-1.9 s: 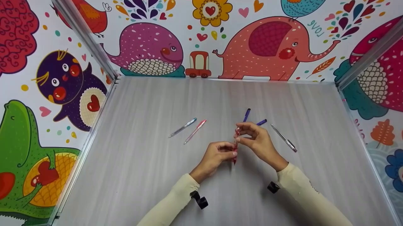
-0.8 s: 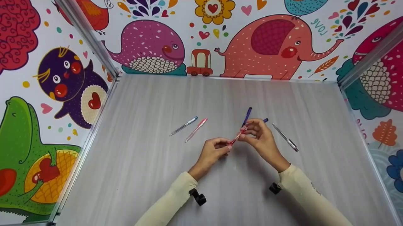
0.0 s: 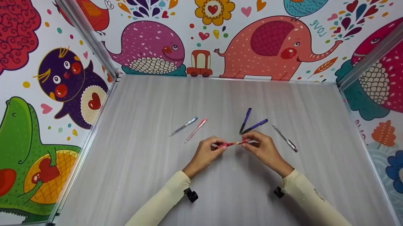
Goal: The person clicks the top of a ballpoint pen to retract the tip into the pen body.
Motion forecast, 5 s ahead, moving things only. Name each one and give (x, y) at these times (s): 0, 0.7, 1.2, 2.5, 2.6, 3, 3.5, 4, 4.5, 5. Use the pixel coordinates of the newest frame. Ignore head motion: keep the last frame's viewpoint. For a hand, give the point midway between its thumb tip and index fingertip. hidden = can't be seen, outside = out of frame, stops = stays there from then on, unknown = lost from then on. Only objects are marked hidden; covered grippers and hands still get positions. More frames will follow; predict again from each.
red pen with pink grip: (234, 144) (236, 147) (235, 149) (245, 146) (247, 146) (255, 144) (264, 143) (266, 144) stops
left hand: (227, 149) (227, 152) (226, 152) (220, 149) (218, 149) (213, 147) (209, 142) (200, 139) (196, 139) (196, 139)
right hand: (241, 144) (242, 151) (242, 154) (255, 154) (257, 154) (265, 154) (271, 154) (276, 155) (280, 155) (280, 155)

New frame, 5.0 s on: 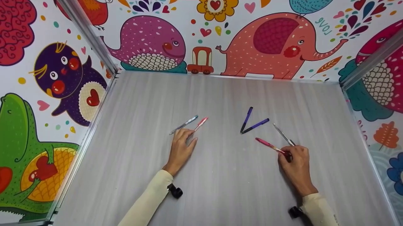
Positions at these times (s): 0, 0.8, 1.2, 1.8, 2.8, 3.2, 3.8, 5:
red pen with pink grip: (273, 147) (271, 148) (270, 148) (272, 150) (277, 163) stops
slim translucent red pen: (197, 129) (196, 129) (196, 130) (199, 131) (223, 138) (230, 141) (235, 146) (239, 152)
left hand: (196, 138) (196, 138) (195, 138) (195, 138) (219, 149) (224, 153) (230, 157) (239, 164)
right hand: (281, 156) (278, 156) (278, 156) (275, 156) (264, 153) (260, 150) (250, 146) (240, 142)

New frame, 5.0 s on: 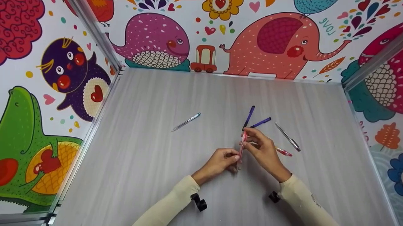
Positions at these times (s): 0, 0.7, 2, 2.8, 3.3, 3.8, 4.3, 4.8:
slim translucent red pen: (241, 149) (243, 151) (242, 150) (240, 145) (239, 144) (238, 147) (234, 146) (230, 144)
left hand: (241, 161) (242, 162) (241, 160) (234, 153) (231, 150) (229, 151) (225, 150) (221, 148)
right hand: (242, 139) (242, 141) (244, 139) (249, 139) (248, 145) (246, 151) (243, 151) (239, 150)

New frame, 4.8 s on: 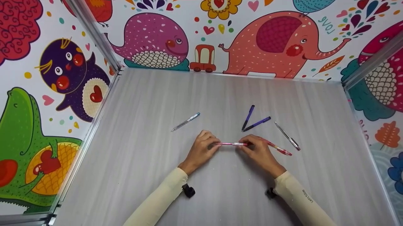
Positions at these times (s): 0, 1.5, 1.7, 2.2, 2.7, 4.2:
slim translucent red pen: (229, 144) (211, 133) stops
left hand: (220, 147) (203, 137) (203, 137) (202, 135) (213, 136) (244, 133)
right hand: (238, 149) (223, 135) (222, 134) (223, 132) (239, 129) (268, 124)

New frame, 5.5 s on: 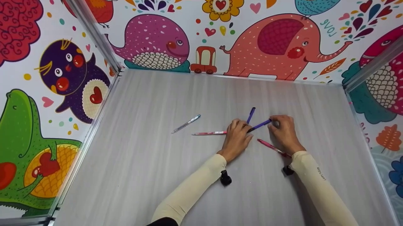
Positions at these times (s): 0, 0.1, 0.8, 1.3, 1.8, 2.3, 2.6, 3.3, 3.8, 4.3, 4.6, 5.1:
purple pen with black grip: (259, 126) (260, 126) (260, 126) (260, 127) (260, 128) (257, 130) (255, 131) (253, 140) (249, 143) (247, 145) stops
purple pen with black grip: (249, 118) (249, 118) (249, 118) (255, 123) (256, 125) (262, 129) stops
left hand: (253, 135) (252, 135) (250, 135) (249, 135) (249, 137) (244, 141) (243, 144) (249, 155) (247, 158) (245, 161) stops
right hand: (270, 125) (270, 124) (270, 125) (269, 127) (272, 126) (267, 125) (263, 124) (254, 126) (248, 129) (245, 133) stops

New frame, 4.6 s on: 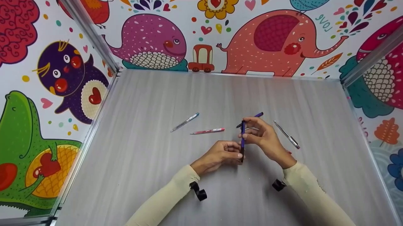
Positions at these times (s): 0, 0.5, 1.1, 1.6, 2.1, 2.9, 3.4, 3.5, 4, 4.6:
slim translucent red pen: (208, 131) (208, 131) (208, 131) (208, 131) (208, 131) (208, 131) (208, 131) (208, 131) (208, 131) (197, 124)
purple pen with black grip: (243, 141) (242, 142) (242, 143) (242, 142) (242, 139) (237, 138) (236, 139) (236, 139) (234, 137) (234, 134)
left hand: (243, 157) (242, 157) (243, 158) (242, 157) (240, 154) (227, 146) (226, 143) (226, 143) (222, 139) (223, 132)
right hand: (242, 131) (242, 131) (242, 132) (242, 132) (245, 130) (245, 138) (246, 143) (246, 144) (243, 143) (241, 142)

